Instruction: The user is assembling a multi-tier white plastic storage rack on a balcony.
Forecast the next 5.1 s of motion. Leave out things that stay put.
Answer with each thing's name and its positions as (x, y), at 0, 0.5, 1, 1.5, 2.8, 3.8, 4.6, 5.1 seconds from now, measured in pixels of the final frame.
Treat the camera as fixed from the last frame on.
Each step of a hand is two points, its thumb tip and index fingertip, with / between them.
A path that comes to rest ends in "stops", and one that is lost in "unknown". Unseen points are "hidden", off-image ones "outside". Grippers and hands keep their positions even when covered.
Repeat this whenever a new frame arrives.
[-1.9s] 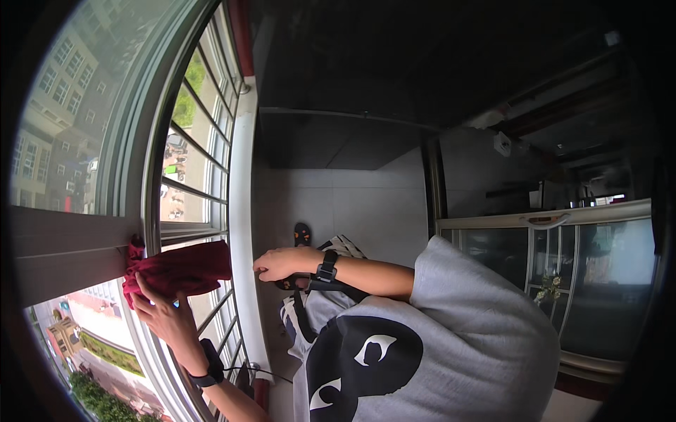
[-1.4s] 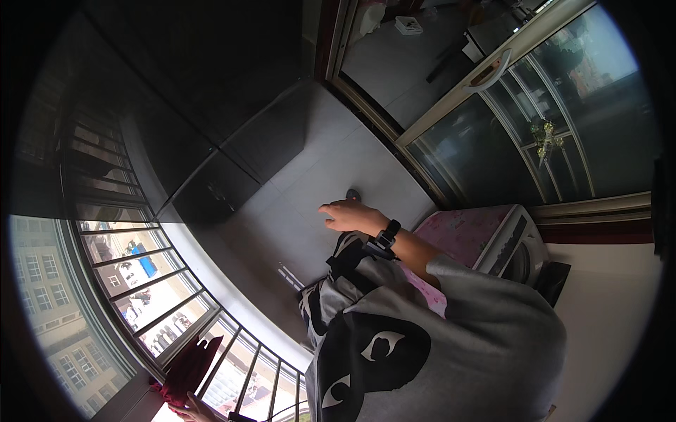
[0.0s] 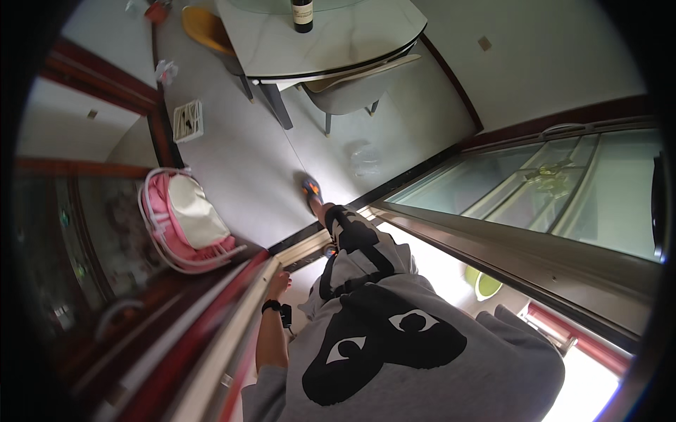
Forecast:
left hand: (286, 270)/(290, 274) (228, 231)/(230, 232) (137, 144)/(140, 141) (138, 91)/(142, 93) (144, 133)/(148, 133) (176, 124)/(185, 133) (182, 120)/(186, 129) (184, 124)/(189, 129)
right hand: (408, 251)/(408, 254) (345, 179)/(343, 180) (207, 53)/(213, 51) (201, 27)/(214, 15) (200, 93)/(208, 93) (201, 121)/(210, 121) stops

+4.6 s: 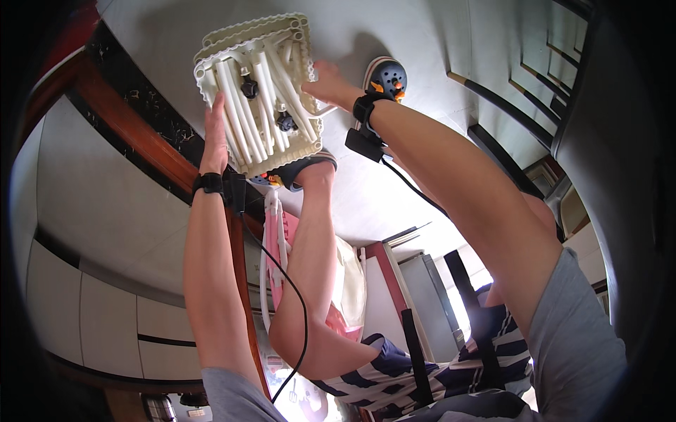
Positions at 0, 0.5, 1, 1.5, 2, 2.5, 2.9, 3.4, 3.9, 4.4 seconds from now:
stack of white plastic baskets with rack parts: (260, 97) (285, 114) (471, 412) hidden hidden hidden hidden hidden hidden hidden
left hand: (226, 90)/(227, 94) (248, 110)/(255, 108) outside/(248, 352) unknown
right hand: (305, 85)/(318, 64) (332, 95)/(337, 75) (493, 284)/(486, 170) unknown

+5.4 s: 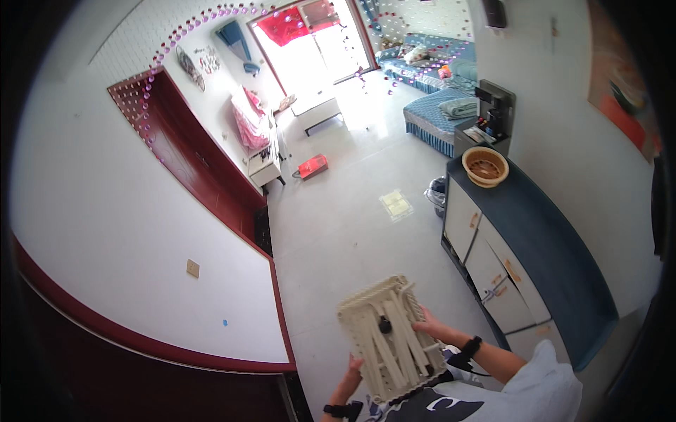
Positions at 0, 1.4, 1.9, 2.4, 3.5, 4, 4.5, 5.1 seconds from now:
stack of white plastic baskets with rack parts: (390, 338) (317, 127) (327, 100) (347, 79) (355, 63) (359, 68) (356, 67) (352, 72)
left hand: (359, 364)/(358, 357) (303, 133)/(309, 141) (317, 102)/(323, 108) (339, 82)/(342, 88) (353, 65)/(352, 71) (357, 66)/(355, 75) (355, 67)/(352, 75) (350, 73)/(351, 80)
right hand: (412, 328)/(419, 309) (328, 127)/(335, 128) (333, 101)/(344, 106) (354, 80)/(363, 83) (369, 66)/(371, 70) (365, 67)/(365, 72) (357, 67)/(357, 71) (356, 73)/(357, 77)

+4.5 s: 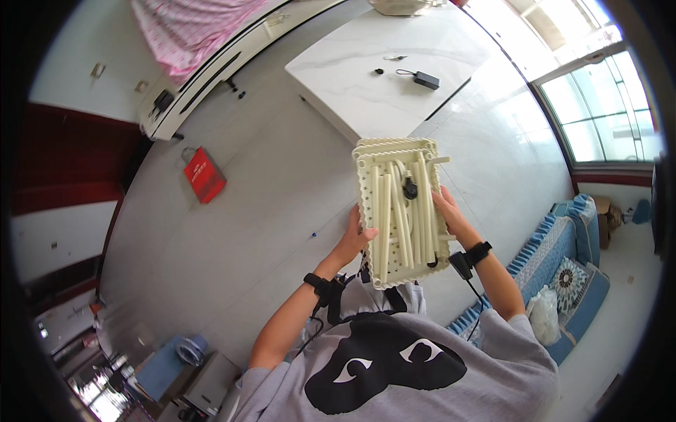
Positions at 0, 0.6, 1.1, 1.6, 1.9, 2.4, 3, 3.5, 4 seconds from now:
stack of white plastic baskets with rack parts: (401, 211) (404, 179) (404, 158) (401, 136) (401, 136) hidden hidden hidden hidden
black caster wheel: (241, 96) (241, 96) (241, 96) (241, 96) (241, 96) (241, 96) (249, 148) (267, 160) (238, 160)
small blue cap: (244, 92) (244, 92) (244, 92) (244, 92) (244, 92) (244, 92) (230, 118) (214, 137) (197, 158)
left hand: (376, 228)/(362, 203) (385, 177)/(377, 180) (382, 164)/(374, 158) (237, 160)/(237, 165) (225, 156)/(223, 159) (237, 139)/(231, 140) (244, 130)/(239, 131) (250, 150)/(248, 152) (200, 157)/(202, 156)
right hand: (432, 192)/(430, 185) (428, 176)/(428, 173) (432, 175)/(441, 181) (336, 109)/(347, 104) (330, 96)/(355, 99) (338, 91)/(360, 83) (332, 84)/(357, 71) (295, 70)/(299, 70) (235, 129)/(230, 123)

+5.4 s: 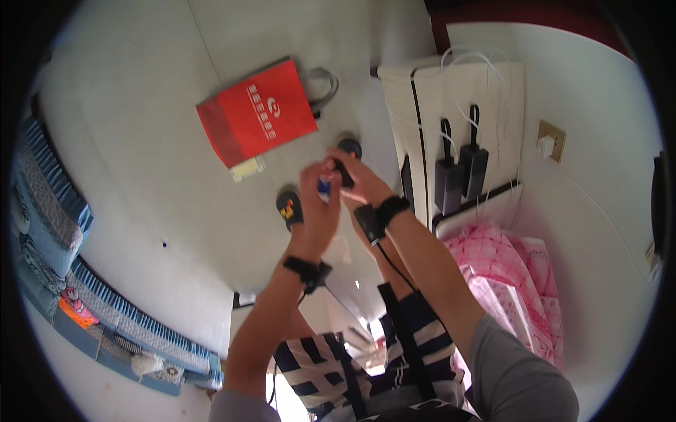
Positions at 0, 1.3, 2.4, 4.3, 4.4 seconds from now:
red tote bag with gray handles: (257, 112) (258, 117) (230, 174) (250, 22) (249, 24)
black caster wheel: (342, 173) (357, 191) hidden hidden hidden
black oblong object: hidden (311, 101) (311, 101) (376, 17) (376, 19)
left hand: (338, 172)/(330, 161) (300, 148)/(306, 130) (159, 327)/(149, 297) (218, 22)/(230, 11) (216, 24)/(228, 13)
right hand: (336, 148)/(333, 157) (352, 173)/(347, 179) (217, 178)/(228, 169) (355, 37)/(363, 34) (355, 38)/(363, 36)

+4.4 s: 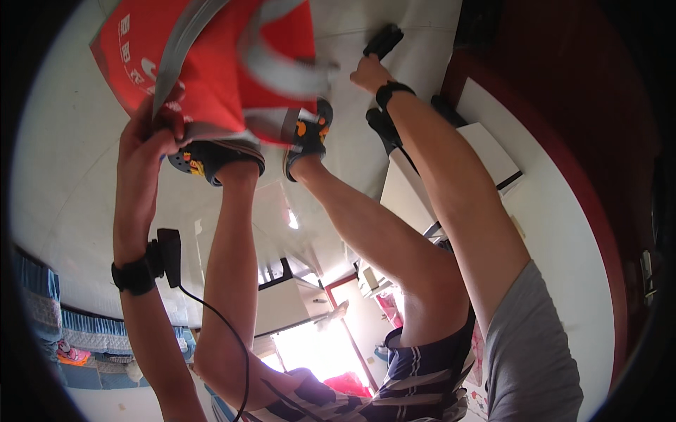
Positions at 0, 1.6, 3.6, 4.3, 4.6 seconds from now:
red tote bag with gray handles: (211, 65) outside (297, 343) (287, 327) (285, 329)
left hand: (169, 135)/(182, 90) outside (315, 357)/(307, 353) (304, 330)/(300, 326) (303, 334)/(300, 333)

